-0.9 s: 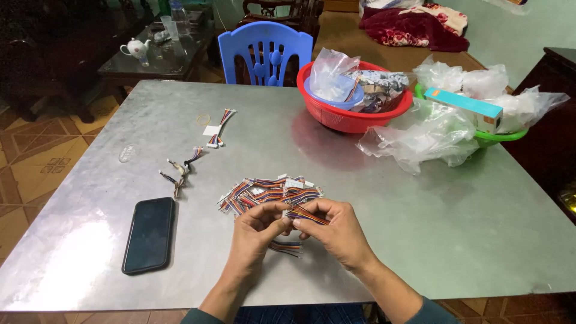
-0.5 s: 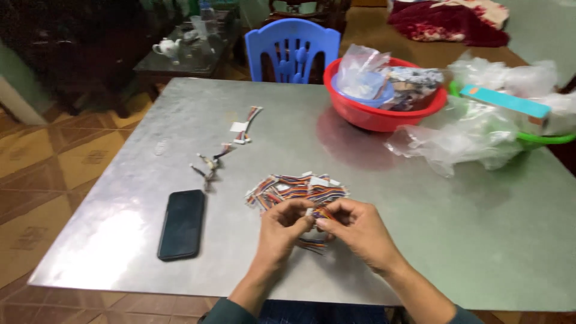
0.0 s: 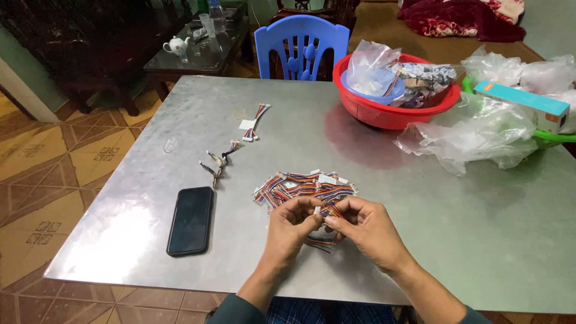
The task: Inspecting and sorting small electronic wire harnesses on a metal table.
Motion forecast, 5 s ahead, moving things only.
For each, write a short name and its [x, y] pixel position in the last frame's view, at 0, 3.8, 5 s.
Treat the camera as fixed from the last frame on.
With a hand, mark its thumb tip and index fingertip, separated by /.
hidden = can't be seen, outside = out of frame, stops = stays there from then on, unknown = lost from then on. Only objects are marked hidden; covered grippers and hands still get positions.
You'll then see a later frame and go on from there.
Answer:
left hand: [321, 214]/[322, 206] [310, 205]/[310, 195] [314, 207]/[314, 199]
right hand: [326, 219]/[328, 221] [449, 274]/[450, 272] [319, 212]/[320, 211]

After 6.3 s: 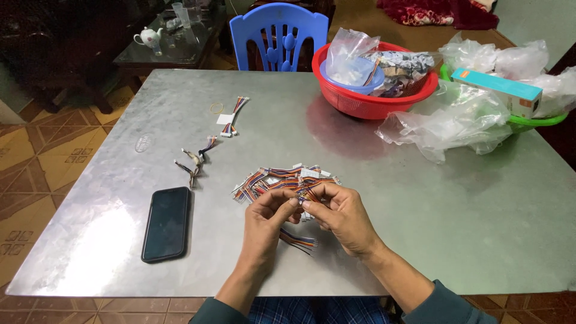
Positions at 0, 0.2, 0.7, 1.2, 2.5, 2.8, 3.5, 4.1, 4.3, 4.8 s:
right hand: [303, 202]/[306, 207] [304, 203]/[307, 207] [304, 202]/[310, 206] [308, 204]/[310, 205] [309, 202]/[311, 205] [308, 200]/[307, 204] [305, 203]/[307, 206] [305, 204]/[308, 206] [305, 206]/[309, 207] [313, 206]/[319, 207]

